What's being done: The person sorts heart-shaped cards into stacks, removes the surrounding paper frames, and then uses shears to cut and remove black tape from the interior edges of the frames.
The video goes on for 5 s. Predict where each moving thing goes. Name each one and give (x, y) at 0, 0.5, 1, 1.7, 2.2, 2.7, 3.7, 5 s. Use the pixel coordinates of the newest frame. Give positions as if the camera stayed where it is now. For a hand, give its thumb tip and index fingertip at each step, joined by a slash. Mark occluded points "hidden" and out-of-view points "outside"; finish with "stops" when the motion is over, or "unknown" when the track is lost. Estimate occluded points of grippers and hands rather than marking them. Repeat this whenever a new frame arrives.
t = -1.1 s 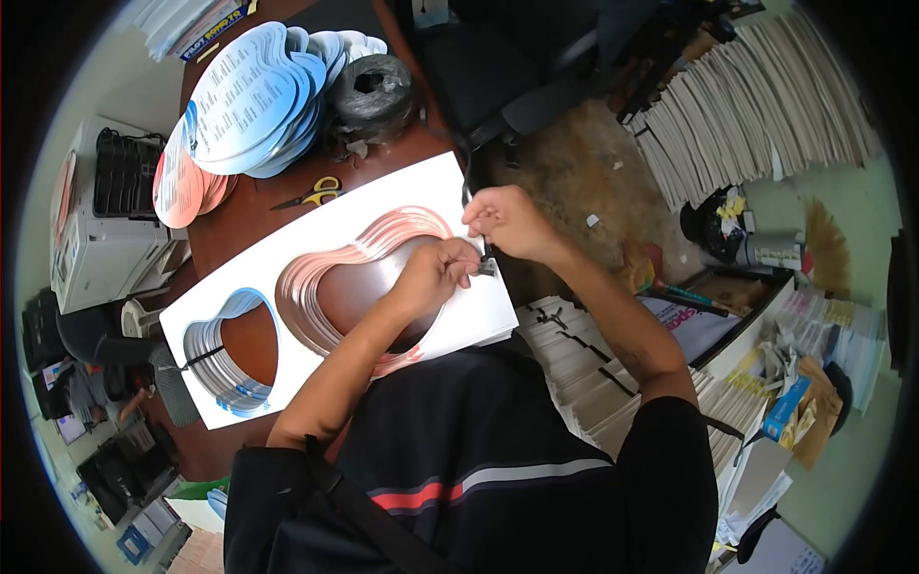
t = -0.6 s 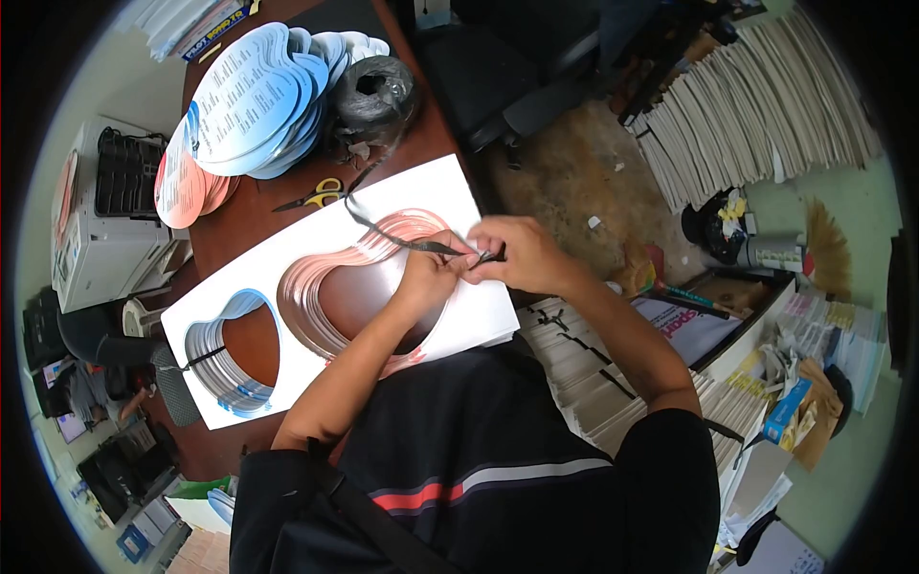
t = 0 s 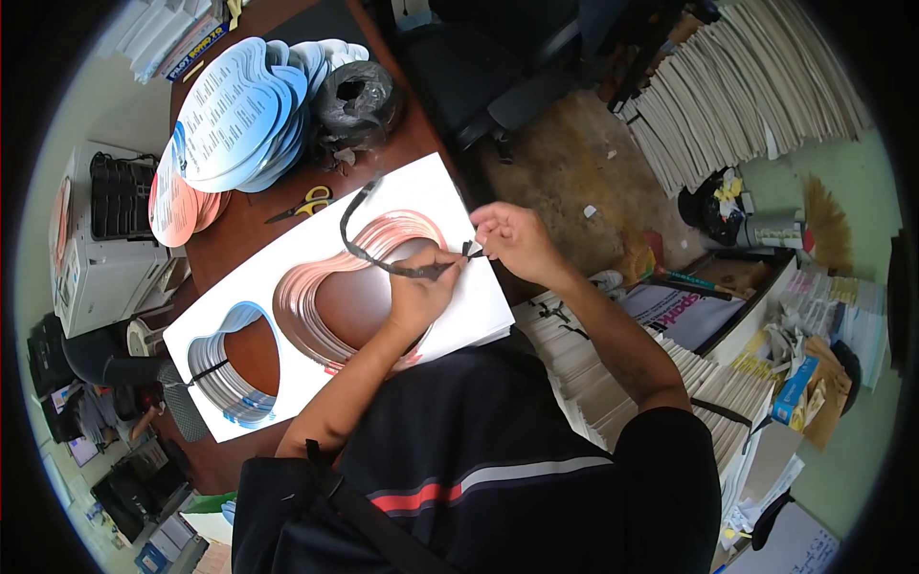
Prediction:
black plastic tape strand: (359, 251) (368, 229) (401, 216) (433, 208) (428, 204) (409, 191) (371, 251) (256, 207)
yellow-handled scissors: (306, 205) (306, 205) (306, 205) (306, 205) (306, 205) (306, 205) (259, 217) (438, 343)
left hand: (461, 265)/(459, 264) (457, 257)/(456, 255) (449, 271)/(459, 260) (458, 258)/(447, 265) (440, 228)/(449, 246) (437, 244)/(447, 248) (368, 311)/(380, 316) (187, 236)/(182, 232)
right hand: (477, 236)/(476, 234) (475, 262)/(474, 259) (479, 256)/(477, 252) (470, 266)/(479, 267) (469, 267)/(474, 269) (348, 219)/(362, 217) (257, 217)/(253, 199) (451, 371)/(459, 350)

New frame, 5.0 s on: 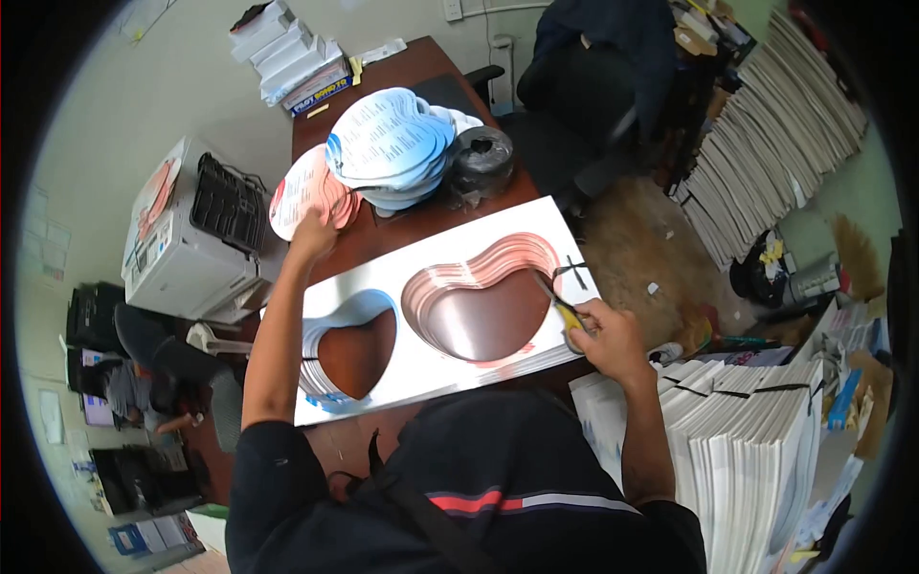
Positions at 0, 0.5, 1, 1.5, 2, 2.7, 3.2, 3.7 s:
black plastic tape strand: (395, 220) (393, 240) stops
yellow-handled scissors: (564, 309) (342, 261) (343, 260) (329, 270) (329, 270) hidden hidden hidden
left hand: (332, 220)/(322, 219) (291, 344)/(262, 323) (290, 356)/(259, 324) (294, 354)/(266, 326) (367, 424)/(365, 391) (368, 405)/(356, 381) (395, 394)/(376, 369) (370, 415)/(361, 398)
right hand: (575, 329)/(581, 312) (344, 262)/(351, 254) (348, 261)/(356, 252) (329, 321)/(342, 283) (491, 383)/(484, 365) (476, 377)/(479, 376) (482, 380)/(488, 374) (494, 392)/(490, 378)

